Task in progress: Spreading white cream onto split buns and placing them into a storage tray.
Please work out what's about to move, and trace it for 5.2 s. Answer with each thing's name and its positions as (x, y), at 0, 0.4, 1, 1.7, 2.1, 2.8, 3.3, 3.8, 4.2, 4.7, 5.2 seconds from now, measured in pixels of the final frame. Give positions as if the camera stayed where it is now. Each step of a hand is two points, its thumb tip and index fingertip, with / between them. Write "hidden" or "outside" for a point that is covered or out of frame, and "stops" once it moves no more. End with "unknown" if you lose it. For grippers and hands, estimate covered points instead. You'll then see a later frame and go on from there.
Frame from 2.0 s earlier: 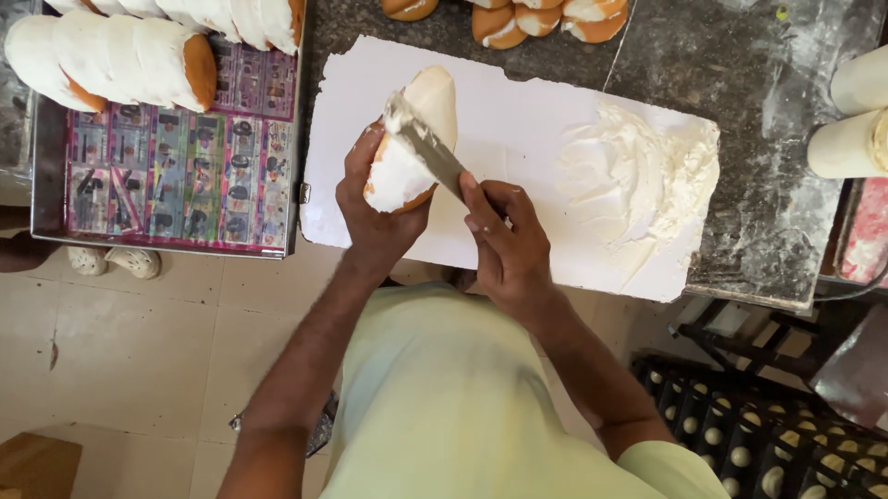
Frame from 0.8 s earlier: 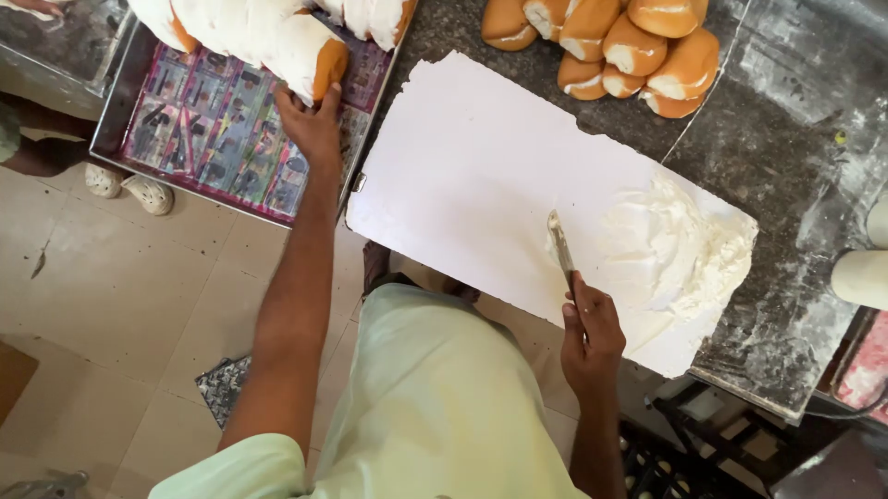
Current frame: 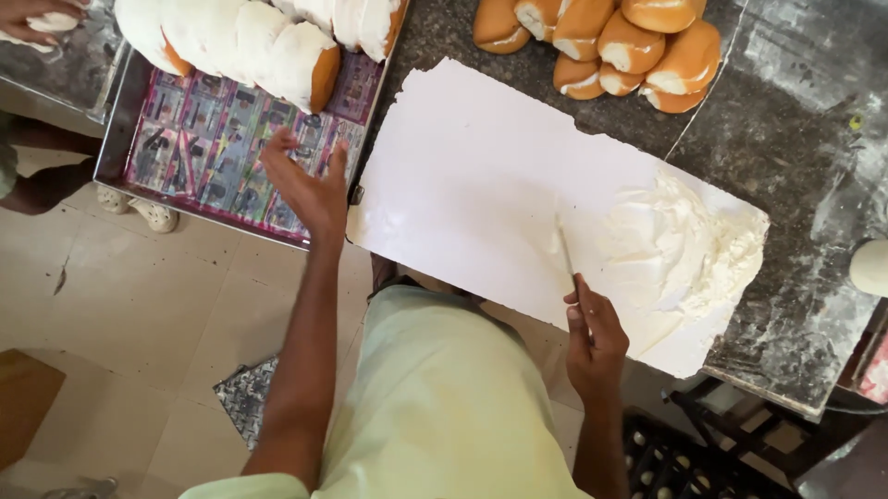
blue-handled palette knife: (572, 272) (628, 312) (674, 293) (596, 285) (599, 311) (619, 341) (604, 319) (599, 298) (595, 325) (632, 278) (628, 305)
split bun with cream: hidden hidden hidden (519, 219) (543, 249) (525, 264) (517, 299) (532, 267) (546, 236) (552, 228) (522, 262)
right hand: (573, 307)/(576, 278) (602, 326)/(601, 301) (650, 321)/(678, 302) (601, 305)/(584, 281) (606, 347)/(614, 326) (627, 356)/(618, 339) (601, 347)/(608, 327) (614, 337)/(617, 307) (613, 355)/(604, 323) (618, 318)/(628, 288) (621, 341)/(621, 303)

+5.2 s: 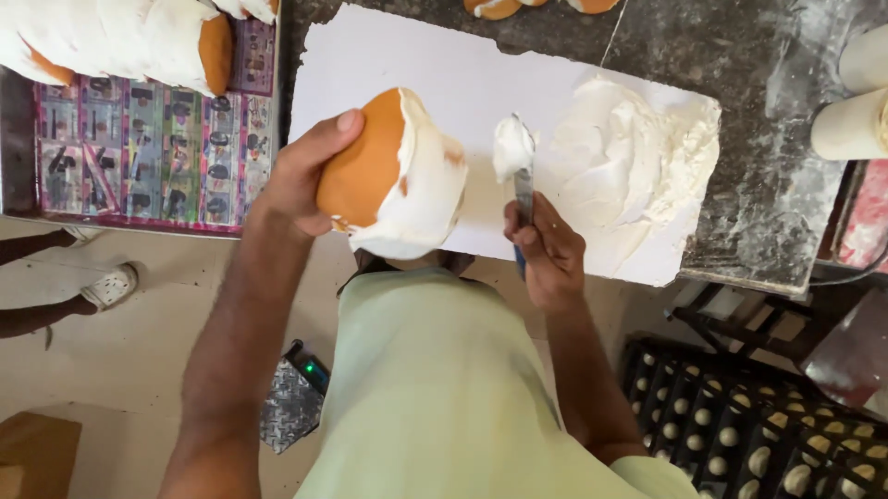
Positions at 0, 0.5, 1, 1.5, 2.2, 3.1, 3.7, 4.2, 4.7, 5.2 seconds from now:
blue-handled palette knife: (523, 194) (492, 191) (478, 180) (464, 236) (439, 155) (423, 162) (441, 214) (406, 154) (422, 229) (431, 144)
split bun with cream: (391, 173) (389, 209) (385, 186) (363, 135) (341, 153) (313, 152) (312, 138) (358, 159) (336, 139) (362, 176)
left hand: (347, 106)/(405, 121) (355, 156)/(425, 160) (370, 150)/(425, 146) (295, 95)/(352, 95) (267, 116)/(326, 95) (299, 195)/(314, 145) (348, 187)/(293, 144) (410, 185)/(311, 144) (368, 171)/(299, 118) (304, 183)/(343, 142)
right hand: (524, 234)/(516, 194) (499, 226)/(497, 203) (507, 212)/(496, 178) (492, 247)/(458, 225) (465, 193)/(457, 176) (441, 213)/(430, 174) (451, 233)/(438, 180) (430, 210)/(418, 159) (449, 244)/(418, 214) (440, 204)/(446, 148)

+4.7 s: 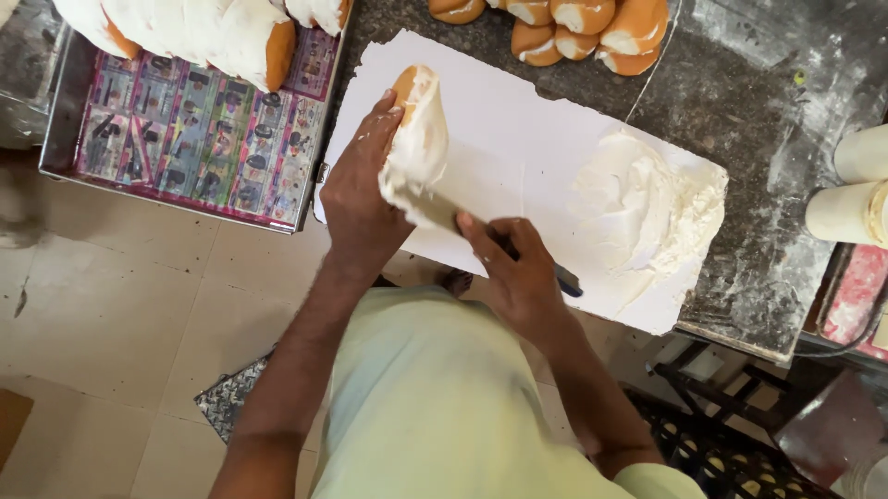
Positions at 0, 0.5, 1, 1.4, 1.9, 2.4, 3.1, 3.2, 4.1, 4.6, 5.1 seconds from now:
blue-handled palette knife: (469, 230) (486, 159) (490, 187) (469, 186) (486, 199) (468, 158) (465, 243) (483, 234) (514, 207) (517, 218) (525, 229)
split bun with cream: (413, 136) (422, 174) (400, 144) (387, 123) (398, 136) (422, 151) (393, 104) (396, 123) (412, 188) (412, 208) (409, 196)
left hand: (431, 171)/(391, 111) (372, 171)/(411, 143) (364, 159)/(392, 127) (365, 158)/(378, 122) (435, 176)/(344, 131) (461, 181)/(378, 141) (423, 142)/(369, 86) (397, 152)/(367, 100) (356, 147)/(416, 139) (375, 156)/(427, 161) (374, 145)/(431, 146)
right hand: (488, 249)/(472, 214) (484, 213)/(497, 165) (505, 219)/(500, 187) (472, 235)/(479, 195) (488, 225)/(484, 173) (474, 211)/(480, 159) (478, 262)/(456, 231) (506, 264)/(491, 230) (517, 230)/(500, 209) (512, 244)/(500, 225) (521, 256)/(520, 223)

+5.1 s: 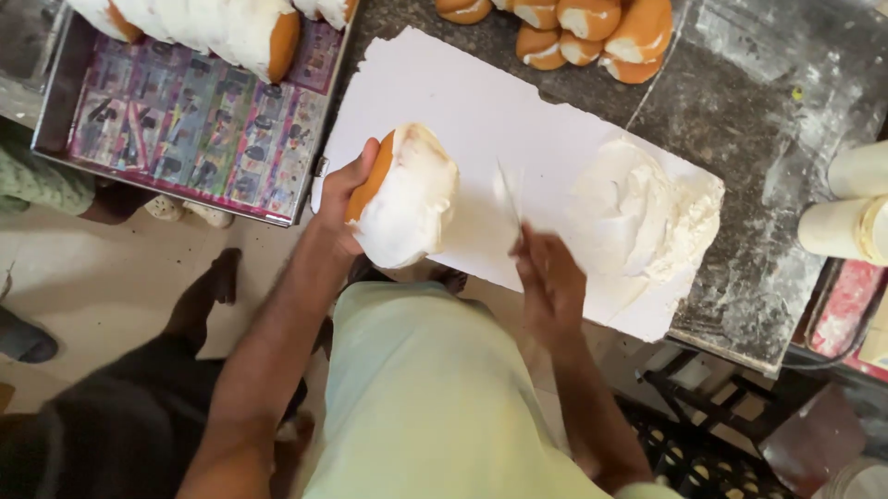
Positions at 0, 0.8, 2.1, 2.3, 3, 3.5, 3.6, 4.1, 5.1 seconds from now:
blue-handled palette knife: (519, 229) (495, 223) (494, 233) (524, 187) (503, 212) (483, 210) (495, 207) (481, 184) (456, 220)
split bun with cream: (402, 194) (393, 220) (404, 145) (408, 158) (384, 135) (357, 105) (357, 105) (408, 154) (413, 126)
left hand: (368, 141)/(426, 143) (366, 156)/(422, 175) (352, 104)/(400, 114) (349, 111)/(401, 105) (315, 120)/(370, 92) (348, 151)/(353, 111) (360, 153)/(353, 109) (453, 197)/(371, 132) (434, 154)/(384, 92)
right hand: (515, 256)/(514, 222) (495, 251)/(491, 221) (515, 250)/(493, 224) (510, 222)/(505, 186) (508, 227)/(499, 203) (484, 239)/(493, 206) (488, 240)/(498, 202) (477, 224)/(486, 170) (469, 237)/(459, 207)

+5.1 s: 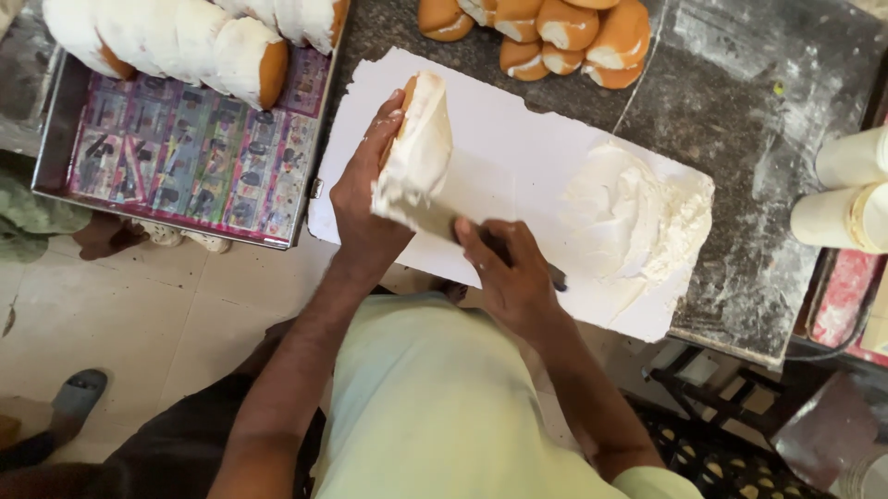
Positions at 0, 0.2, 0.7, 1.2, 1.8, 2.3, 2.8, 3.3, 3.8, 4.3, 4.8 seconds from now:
blue-handled palette knife: (461, 231) (487, 253) (494, 235) (468, 229) (528, 249) (529, 250) (522, 251) (520, 254) (522, 247) stops
split bun with cream: (416, 143) (348, 119) (412, 128) (426, 134) (296, 64) (282, 82) (289, 84) (303, 80) (289, 84) stops
left hand: (438, 169)/(388, 112) (380, 148)/(326, 96) (433, 160)/(397, 114) (449, 169)/(402, 110) (322, 96)/(276, 62) (303, 109)/(260, 104) (312, 124)/(255, 111) (365, 125)/(335, 94) (364, 125)/(318, 84) (360, 117)/(311, 73) (353, 120)/(298, 75)
right hand: (473, 247)/(463, 219) (496, 276)/(489, 251) (499, 241)/(497, 202) (477, 252)/(471, 215) (533, 272)/(530, 238) (530, 270)/(528, 240) (525, 269)/(522, 241) (525, 271)/(522, 242) (526, 267)/(523, 239) (524, 266)/(520, 239) (520, 263)/(516, 237)

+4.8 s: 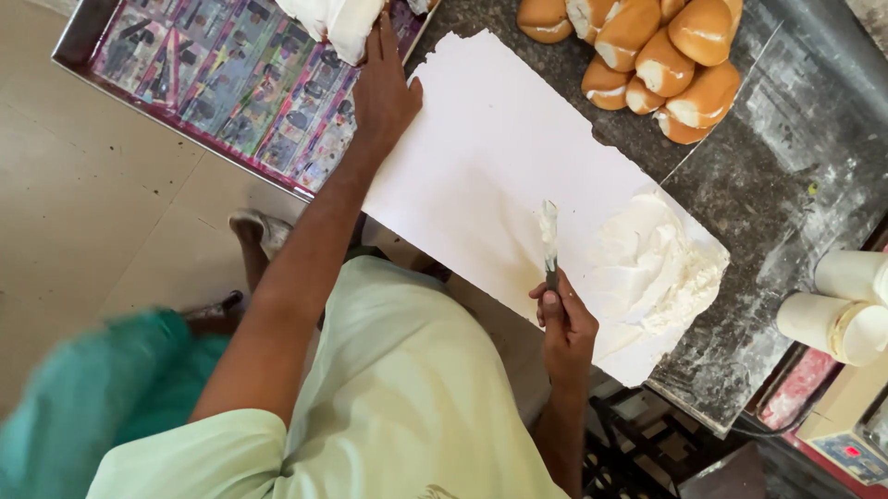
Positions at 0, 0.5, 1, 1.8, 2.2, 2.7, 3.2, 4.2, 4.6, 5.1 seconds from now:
blue-handled palette knife: (551, 273) (547, 267) (575, 312) (630, 321) (627, 337) (556, 298) (580, 280) (572, 309) (617, 275) (557, 317)
split bun with cream: (544, 18) (544, 18) (544, 18) (503, 168) (474, 198) (508, 251) (512, 240) (498, 257) (499, 250) (552, 196)
left hand: (416, 80)/(378, 12) (420, 88)/(397, 28) (550, 33)/(546, 8) (493, 146)/(507, 149) (468, 176)/(478, 175) (509, 213)/(523, 227) (515, 198)/(537, 220) (511, 208)/(536, 241) (520, 204)/(539, 224) (538, 153)/(561, 166)
right hand: (549, 291)/(551, 263) (544, 287)/(546, 259) (561, 315)/(568, 290) (615, 327)/(638, 309) (611, 342)/(624, 324) (558, 326)/(563, 285) (580, 313)/(593, 288) (565, 329)/(577, 326) (598, 307)/(617, 286) (566, 337)/(565, 308)

